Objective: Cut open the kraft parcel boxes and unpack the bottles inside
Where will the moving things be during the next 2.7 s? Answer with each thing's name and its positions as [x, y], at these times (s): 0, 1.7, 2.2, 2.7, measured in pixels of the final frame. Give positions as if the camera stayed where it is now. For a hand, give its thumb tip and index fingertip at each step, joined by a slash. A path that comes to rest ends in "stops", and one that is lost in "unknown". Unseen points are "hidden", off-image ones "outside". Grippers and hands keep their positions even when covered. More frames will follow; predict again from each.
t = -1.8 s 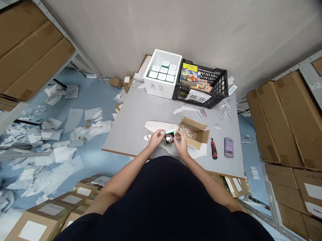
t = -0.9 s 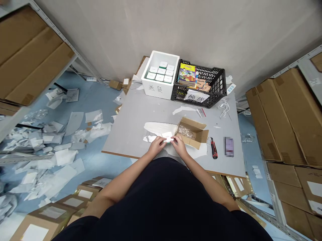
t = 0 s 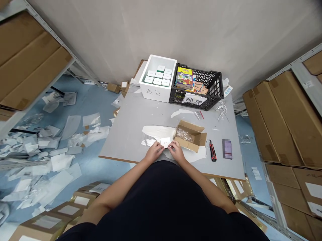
small white product box: [166, 143] [149, 73] [146, 45] [151, 71]
left hand: [164, 149]/[165, 148] [144, 74]/[143, 66] [143, 44]/[143, 39] [149, 70]/[150, 71]
right hand: [169, 147]/[168, 147] [153, 75]/[155, 69] [149, 44]/[152, 43] [151, 67]/[151, 67]

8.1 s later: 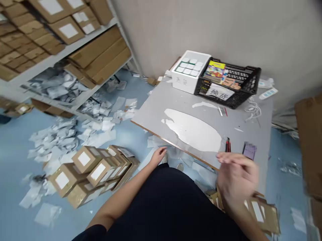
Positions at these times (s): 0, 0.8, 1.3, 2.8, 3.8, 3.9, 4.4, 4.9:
larger kraft parcel with white label: [87, 159] [87, 159] [87, 159] [87, 162] [115, 145] [118, 144] [149, 115] [159, 108]
left hand: [166, 151]/[167, 149] [102, 172]/[107, 174] [89, 185]/[94, 183] [82, 165]/[86, 166] [96, 161]/[99, 156] [98, 160]/[101, 154] [137, 124]/[136, 119] unknown
right hand: [219, 157]/[216, 155] [128, 155]/[132, 157] [106, 160]/[111, 161] [75, 156]/[78, 154] [115, 134]/[123, 129] [117, 133]/[126, 128] [153, 106]/[158, 104] [158, 99]/[162, 97]

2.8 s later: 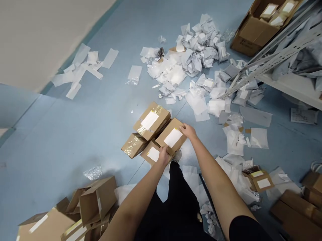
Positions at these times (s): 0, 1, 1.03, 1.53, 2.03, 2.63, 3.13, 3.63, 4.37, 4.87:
larger kraft parcel with white label: [172, 137] outside outside outside outside outside stops
smaller kraft parcel with white label: [152, 154] [152, 154] [152, 154] [152, 154] [152, 154] [152, 154] [152, 154] [159, 154] outside outside
left hand: [168, 145]/[167, 145] outside outside outside unknown
right hand: [180, 127]/[182, 124] outside outside outside outside outside [162, 187]/[165, 180] [161, 165]/[165, 161] outside outside

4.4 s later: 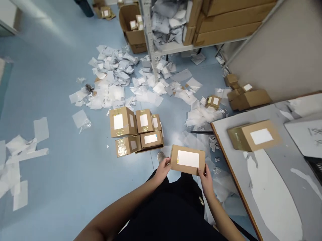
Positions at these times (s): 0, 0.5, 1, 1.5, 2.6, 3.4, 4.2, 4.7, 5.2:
smaller kraft parcel with white label: [188, 159] [253, 181] [265, 161] [260, 158] stops
taped kraft parcel with handwriting: [127, 146] [127, 146] [127, 146] [127, 146] [127, 145] [161, 158] [258, 225] [286, 234] [288, 220]
left hand: [173, 165]/[173, 160] [247, 194]/[242, 187] [267, 180]/[261, 171] [213, 177]/[206, 170] [113, 150]/[114, 149] [148, 183]/[147, 165] outside outside outside
right hand: [199, 168]/[204, 162] [277, 194]/[272, 183] [290, 164]/[285, 158] [262, 169]/[258, 162] unknown

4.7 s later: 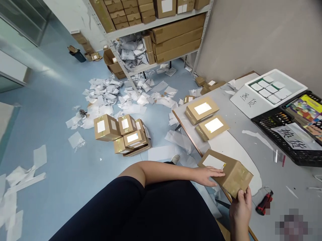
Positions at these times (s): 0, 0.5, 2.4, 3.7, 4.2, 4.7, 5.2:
taped kraft parcel with handwriting: [226, 172] [237, 165] [251, 163] [245, 162] [245, 164] [239, 165] [249, 170]
left hand: [218, 188]/[227, 175] [234, 177]/[245, 169] [250, 144]/[246, 145] [243, 149]/[237, 146] [245, 146]/[240, 146] [235, 148]/[230, 149] [246, 156]/[240, 153]
right hand: [240, 190]/[248, 184] [257, 184]/[261, 182] [282, 185]/[275, 179] [268, 180]/[263, 177] [275, 185]/[269, 179] [255, 182]/[255, 175] [264, 186]/[266, 181]

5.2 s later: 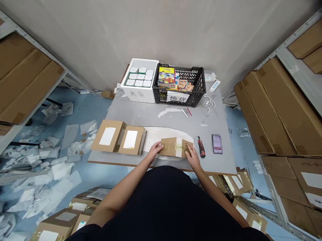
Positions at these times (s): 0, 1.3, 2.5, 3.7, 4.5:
taped kraft parcel with handwriting: [176, 147] [172, 145] [182, 145] [176, 147] [171, 143]
red and black utility knife: [201, 147] [201, 147] [201, 147] [208, 152] [179, 146]
left hand: [163, 146]/[162, 142] [157, 145]/[158, 146] [170, 151]/[169, 147] [164, 160]/[170, 153] [162, 157]/[167, 150]
right hand: [186, 151]/[186, 145] [180, 151]/[177, 145] [194, 149]/[194, 143] [199, 149]/[201, 149] [184, 143]/[185, 138]

